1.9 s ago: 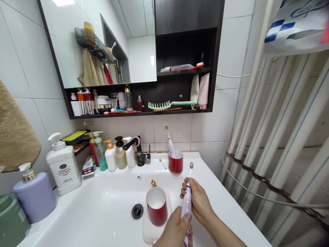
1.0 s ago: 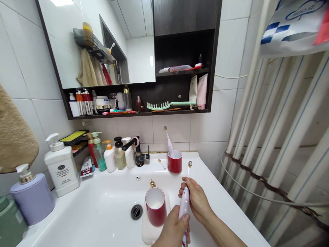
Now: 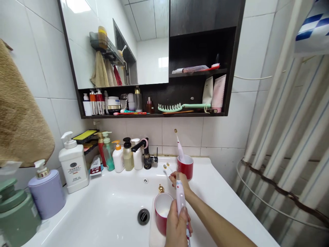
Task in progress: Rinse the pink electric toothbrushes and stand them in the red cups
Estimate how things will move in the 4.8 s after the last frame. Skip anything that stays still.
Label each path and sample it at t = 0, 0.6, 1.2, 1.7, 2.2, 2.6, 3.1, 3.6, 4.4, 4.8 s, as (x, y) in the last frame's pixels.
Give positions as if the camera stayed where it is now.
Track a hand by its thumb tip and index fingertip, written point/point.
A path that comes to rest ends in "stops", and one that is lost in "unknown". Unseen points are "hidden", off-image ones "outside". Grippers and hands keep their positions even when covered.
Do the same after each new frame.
pink Hello Kitty electric toothbrush handle: (181, 208) (178, 205) outside (215, 241) (215, 243) (218, 244) (217, 244) (215, 242) (209, 236) (207, 231)
white toothbrush head with yellow bristles: (170, 168) (168, 168) (215, 189) (218, 188) (218, 187) (216, 186) (216, 187) (213, 188) (214, 187) (218, 187)
left hand: (184, 204)/(187, 212) (187, 204)/(188, 211) (212, 239)/(210, 243) (207, 232)/(208, 239) (207, 234)/(206, 240) (209, 234)/(208, 241) (206, 230)/(207, 238) (204, 229)/(205, 236) (204, 227)/(203, 234) (202, 226)/(202, 227)
right hand: (171, 176)/(169, 177) (168, 170)/(168, 168) (209, 188)/(214, 197) (209, 187)/(209, 195) (209, 187)/(210, 196) (209, 188)/(208, 197) (205, 190)/(203, 195) (202, 190)/(200, 199) (202, 189)/(199, 198) (200, 191)/(194, 196)

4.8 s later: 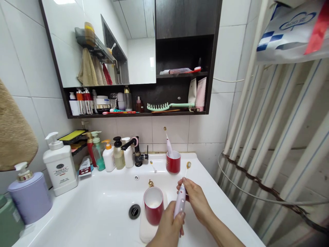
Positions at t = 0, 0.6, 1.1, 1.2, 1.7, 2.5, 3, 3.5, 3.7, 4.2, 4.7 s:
pink Hello Kitty electric toothbrush handle: (179, 208) (152, 193) (165, 181) (174, 172) (194, 158) (196, 156) stops
pink and blue electric toothbrush handle: (170, 150) (170, 150) (170, 150) (170, 150) (170, 150) (170, 179) (172, 181) (181, 210) (180, 211) (183, 213) (171, 204)
red cup: (154, 206) (155, 212) (174, 203) (183, 193) (199, 174) (192, 165) stops
red cup: (173, 162) (173, 162) (173, 162) (173, 162) (173, 162) (170, 196) (161, 208) (158, 203) stops
white toothbrush head with yellow bristles: (187, 172) (154, 161) (161, 152) (170, 146) (193, 136) (208, 138) stops
white toothbrush head with pale yellow bristles: (166, 133) (166, 133) (166, 133) (166, 133) (166, 133) (171, 154) (190, 147) (187, 169) (186, 169) (190, 170) (175, 170)
left hand: (183, 210)/(184, 212) (151, 217)/(157, 205) (168, 202)/(173, 202) (179, 194)/(184, 194) (197, 172)/(200, 170) (166, 197)/(171, 196) (157, 207)/(163, 203) (181, 209)/(184, 217) (182, 211)/(184, 217) (186, 215)/(186, 224) (170, 196)/(174, 206)
right hand: (182, 181)/(178, 186) (149, 174)/(149, 178) (168, 176)/(167, 169) (179, 173)/(178, 165) (195, 160)/(195, 159) (167, 173)/(168, 170) (174, 169)/(173, 166) (185, 175)/(179, 175) (185, 175)/(181, 178) (189, 173)/(187, 177) (176, 175)/(174, 174)

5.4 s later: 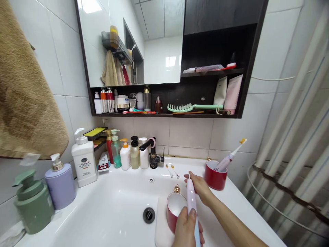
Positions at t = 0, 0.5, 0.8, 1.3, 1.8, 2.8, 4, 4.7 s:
pink and blue electric toothbrush handle: (192, 210) (180, 205) (183, 202) (215, 232) (217, 234) (212, 227) (194, 196) (183, 190)
red cup: (175, 211) (175, 211) (175, 211) (175, 211) (175, 211) (175, 211) (184, 221) (184, 209)
white toothbrush head with brownish bristles: (169, 171) (169, 171) (166, 169) (217, 184) (221, 183) (215, 180) (215, 162) (183, 161)
left hand: (193, 205)/(197, 218) (178, 195)/(183, 204) (181, 196)/(187, 207) (214, 229)/(217, 245) (215, 232)/outside (209, 224)/(215, 240) (191, 206)/(188, 198) (184, 212)/(187, 211)

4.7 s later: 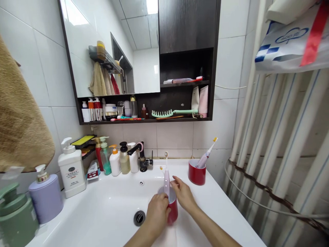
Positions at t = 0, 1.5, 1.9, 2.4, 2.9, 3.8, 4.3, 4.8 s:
pink Hello Kitty electric toothbrush handle: (202, 162) (202, 162) (202, 162) (197, 158) (202, 178) (160, 199) (160, 199) (160, 206)
pink and blue electric toothbrush handle: (167, 188) (173, 153) stops
red cup: (197, 172) (197, 172) (197, 172) (190, 170) (199, 195) (161, 220) (161, 220) (158, 221)
red cup: (170, 207) (175, 166) stops
white toothbrush head with brownish bristles: (167, 162) (172, 137) stops
white toothbrush head with yellow bristles: (213, 144) (213, 144) (213, 144) (205, 142) (211, 153) (168, 174) (168, 173) (170, 177)
left hand: (168, 208)/(171, 206) (176, 155)/(159, 136) (168, 151)/(178, 162) (163, 184)/(171, 203) (171, 206)/(172, 207) (158, 211)/(158, 194) (157, 208)/(157, 193) (156, 205)/(156, 194)

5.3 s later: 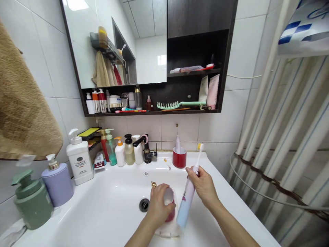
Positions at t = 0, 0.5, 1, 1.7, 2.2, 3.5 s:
pink Hello Kitty electric toothbrush handle: (187, 198) (189, 211) (184, 204) (187, 208) (188, 207) (180, 204)
white toothbrush head with yellow bristles: (199, 154) (189, 164) (189, 165) (188, 165) (191, 166) (188, 170)
left hand: (170, 203)/(171, 188) (193, 199)/(193, 201) (186, 198)/(188, 203) (187, 201)/(190, 207) (190, 205)/(192, 211) (182, 197)/(184, 206)

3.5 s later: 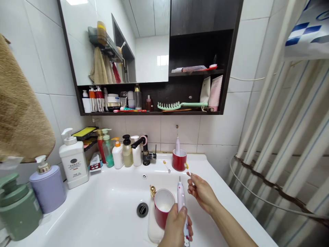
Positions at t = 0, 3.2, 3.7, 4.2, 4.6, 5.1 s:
pink Hello Kitty electric toothbrush handle: (182, 211) (191, 232) (191, 236) (189, 228) (191, 225) (193, 229)
white toothbrush head with yellow bristles: (190, 174) hidden hidden hidden (203, 176) (202, 176)
left hand: (185, 204)/(186, 213) (194, 218)/(196, 226) (196, 220)/(197, 228) (191, 213)/(193, 220) (193, 214)/(197, 221) (194, 217)/(199, 225)

